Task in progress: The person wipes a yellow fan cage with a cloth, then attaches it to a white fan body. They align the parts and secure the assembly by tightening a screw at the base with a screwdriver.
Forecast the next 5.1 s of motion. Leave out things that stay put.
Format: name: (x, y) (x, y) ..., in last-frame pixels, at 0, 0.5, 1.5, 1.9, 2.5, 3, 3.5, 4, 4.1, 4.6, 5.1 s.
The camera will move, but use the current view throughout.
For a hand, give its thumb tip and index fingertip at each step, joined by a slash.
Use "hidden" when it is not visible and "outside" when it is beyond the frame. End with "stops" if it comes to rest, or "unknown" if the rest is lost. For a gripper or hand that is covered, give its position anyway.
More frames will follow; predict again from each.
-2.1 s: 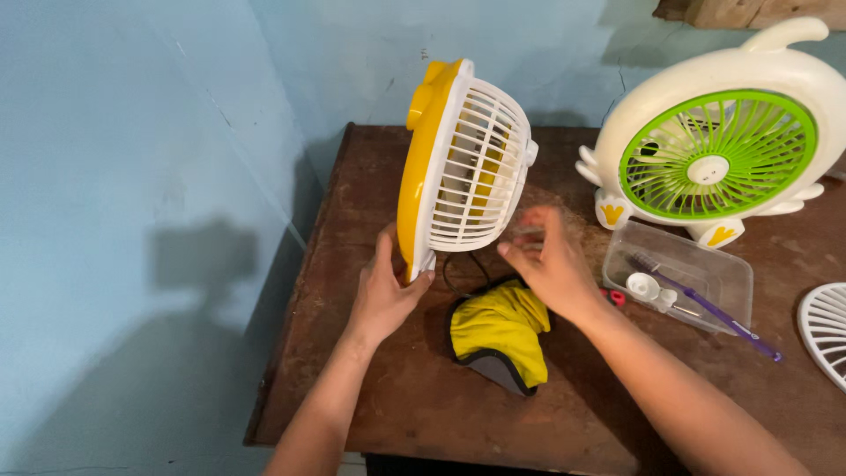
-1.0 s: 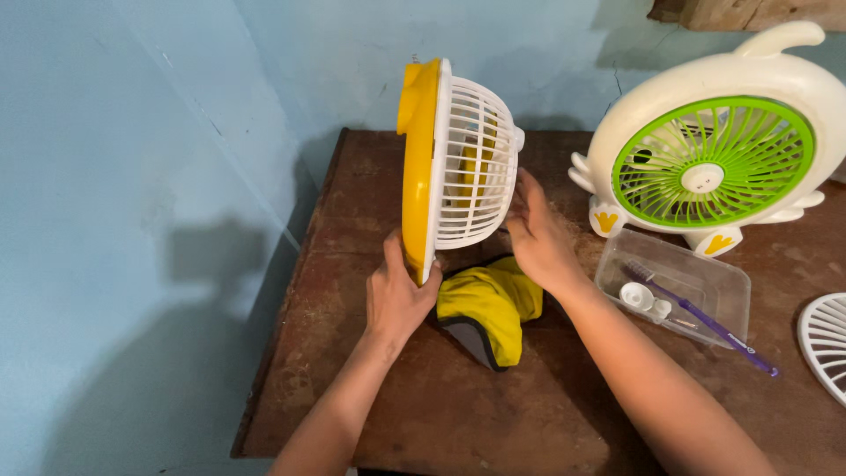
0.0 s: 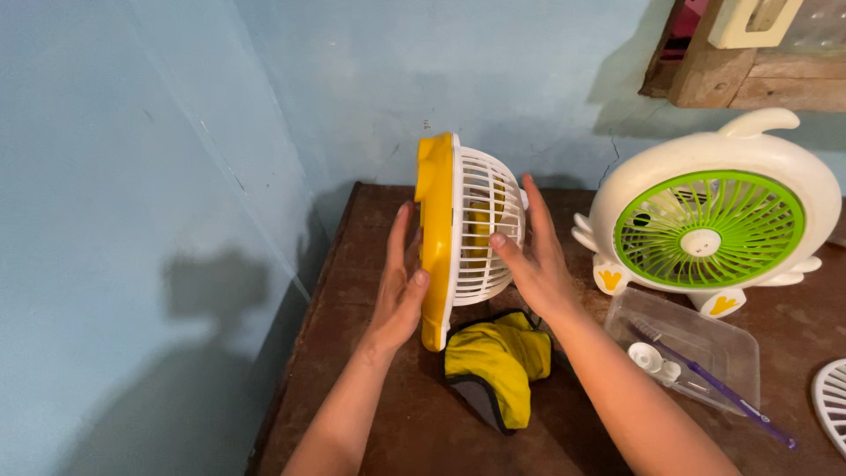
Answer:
yellow and white fan: (465, 231) (465, 226) (467, 212) stops
yellow cloth with dark trim: (497, 366) (497, 366) (495, 363) (551, 298) (544, 287) stops
red and black screwdriver: (590, 372) (590, 372) (590, 372) (626, 372) (672, 371) (664, 328) (635, 321) (574, 294) (569, 302) (601, 331) (609, 334)
left hand: (427, 272)/(403, 208) (398, 251)/(394, 207) (455, 314)/(420, 247) (450, 320)/(420, 257) (623, 366)/(611, 346) (598, 343)/(596, 306) (574, 317)/(558, 296) (530, 319)/(530, 297) (531, 322)/(529, 300) (568, 338)/(572, 313) (568, 342)/(579, 316)
right hand: (495, 236)/(526, 181) (486, 244)/(521, 182) (494, 415)/(475, 365) (559, 324)/(532, 305) (676, 344)/(652, 336) (660, 338)/(653, 324) (632, 325)/(633, 317) (629, 332)/(627, 322) (621, 336)/(618, 327) (650, 301)/(639, 293) (647, 309)/(634, 298)

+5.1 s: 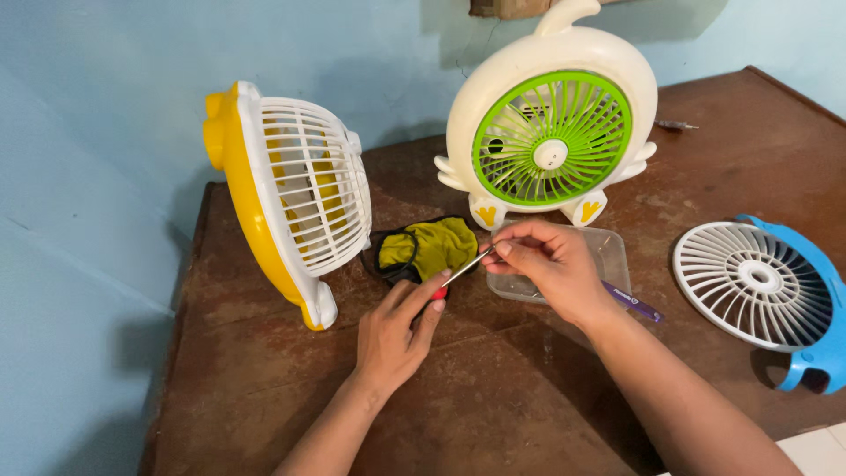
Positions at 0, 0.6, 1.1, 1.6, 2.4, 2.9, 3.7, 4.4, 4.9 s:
red and black screwdriver: (439, 291) (441, 302) (436, 289) (444, 281) (400, 288) (390, 283) (400, 285) (435, 281) (417, 310)
small metal screw: (494, 247) (492, 260) (478, 228) (456, 215) (332, 307) (328, 305) hidden hidden (338, 298)
left hand: (441, 303)/(445, 273) (445, 311)/(451, 280) (443, 300)/(436, 272) (451, 312)/(425, 276) (325, 320)/(296, 303) (324, 316)/(301, 304) (328, 322)/(313, 312) (383, 324)/(390, 312) (322, 302)/(334, 294)
right hand: (507, 247)/(495, 240) (497, 263)/(491, 259) (463, 296)/(456, 271) (456, 292)/(452, 275) (405, 303)/(399, 279) (396, 298)/(390, 274) (406, 300)/(400, 277) (445, 295)/(443, 276) (424, 310)/(415, 307)

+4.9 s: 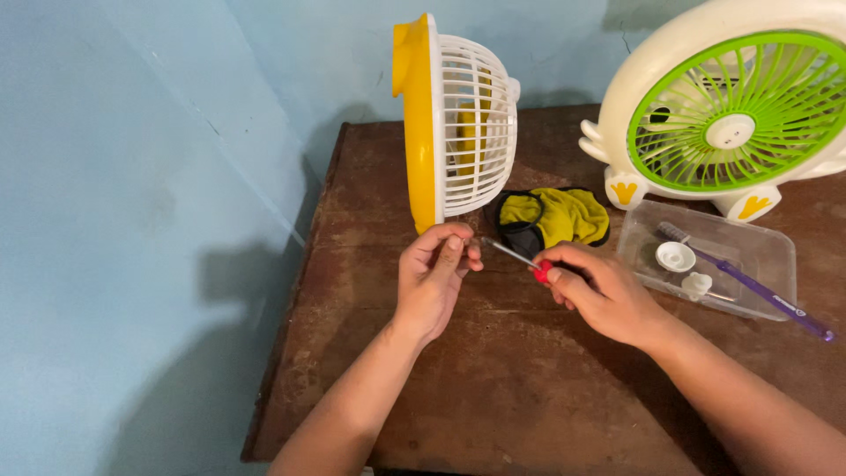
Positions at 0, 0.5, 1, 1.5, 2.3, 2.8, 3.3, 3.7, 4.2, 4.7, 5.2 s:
red and black screwdriver: (542, 271) (535, 274) (538, 270) (538, 269) (541, 261) (522, 258) (518, 253) (510, 251) (511, 242) (516, 247) (517, 247)
small metal screw: (473, 239) (469, 241) (469, 241) (469, 245) (468, 242) (451, 252) (449, 247) (449, 248) (451, 243) (454, 249) (456, 250)
left hand: (457, 240)/(469, 235) (454, 239)/(460, 232) (458, 241)/(463, 231) (460, 242)/(464, 233) (423, 247)/(410, 230) (443, 266)/(428, 247) (443, 262)/(430, 246) (443, 261)/(430, 247) (441, 257)/(429, 251) (444, 258)/(430, 254) (445, 263)/(430, 257)
right hand: (552, 272)/(540, 268) (539, 281)/(532, 269) (539, 280)/(535, 263) (539, 281)/(535, 260) (544, 272)/(539, 253) (528, 271)/(521, 249) (522, 266)/(516, 244) (516, 264)/(510, 241) (513, 253)/(506, 232) (515, 269)/(512, 228) (525, 273)/(516, 238)

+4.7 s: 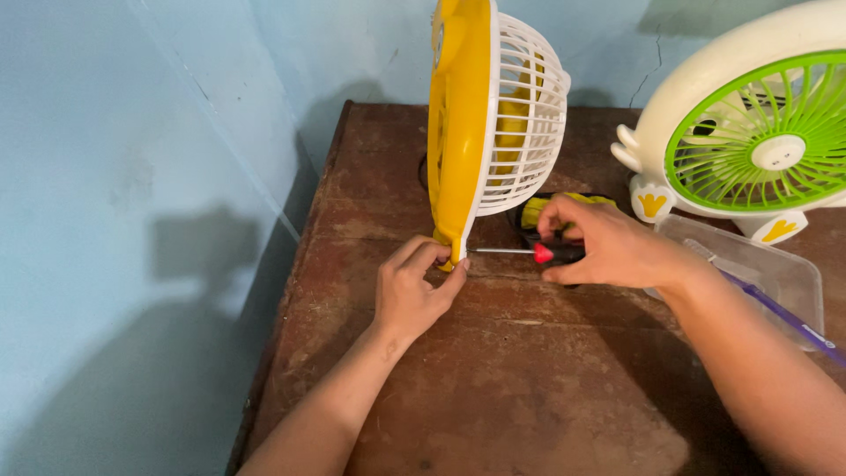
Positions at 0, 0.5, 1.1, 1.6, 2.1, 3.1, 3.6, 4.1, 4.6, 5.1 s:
left hand: (464, 260)/(450, 255) (463, 265)/(447, 258) (461, 267)/(445, 265) (451, 274)/(428, 204) (457, 270)/(429, 200) (461, 269)/(436, 203) (460, 272)/(434, 202) (463, 274)/(438, 203) stops
right hand: (540, 276)/(538, 231) (547, 280)/(539, 241) (555, 236)/(547, 241) (554, 236)/(541, 235) (556, 271)/(551, 250) (567, 231)/(552, 236) (575, 276)/(569, 242) (569, 225)/(558, 245) (559, 245)/(550, 239) (557, 267)/(557, 243)

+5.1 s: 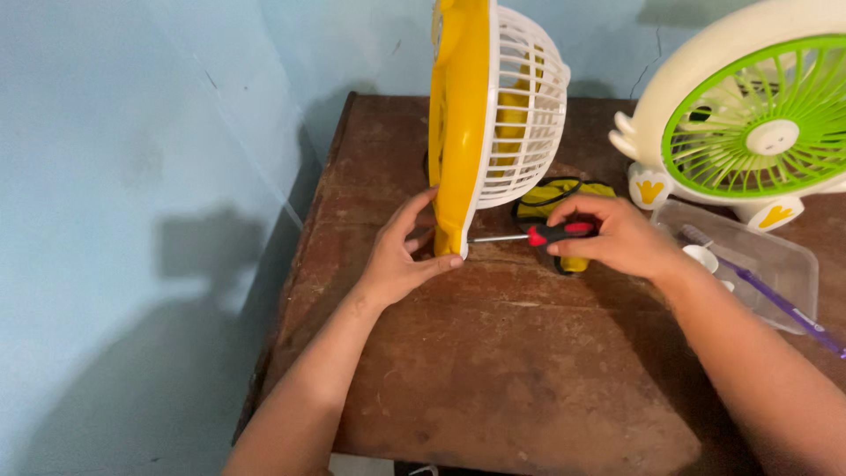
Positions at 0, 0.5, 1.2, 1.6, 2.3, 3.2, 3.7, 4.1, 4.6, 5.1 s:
yellow and white fan: (493, 114) (496, 115) (498, 109) (493, 107) (500, 109) (507, 117) stops
right hand: (552, 252)/(552, 229) (544, 238)/(556, 258) (539, 232)/(536, 242) (536, 254)/(539, 227) (533, 258)/(535, 255) (538, 246)/(532, 263) (539, 251)/(540, 229) (541, 253)/(538, 247) (539, 249)/(541, 261) (543, 256)/(538, 227)

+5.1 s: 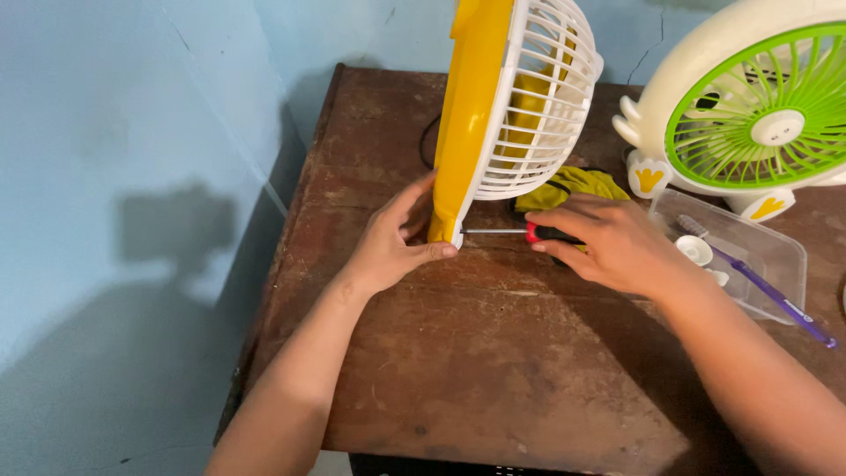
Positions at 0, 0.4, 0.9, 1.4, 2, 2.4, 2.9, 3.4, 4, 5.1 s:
red and black screwdriver: (531, 233) (529, 235) (527, 241) (523, 247) (528, 241) (528, 245) (527, 244) stops
right hand: (539, 250)/(535, 220) (535, 254)/(531, 226) (530, 251)/(526, 247) (528, 243)/(522, 257) (530, 259)/(536, 234) (532, 263)/(534, 240) (527, 256)/(530, 257) (525, 248)/(526, 267) (529, 255)/(530, 229) (521, 252)/(519, 252)

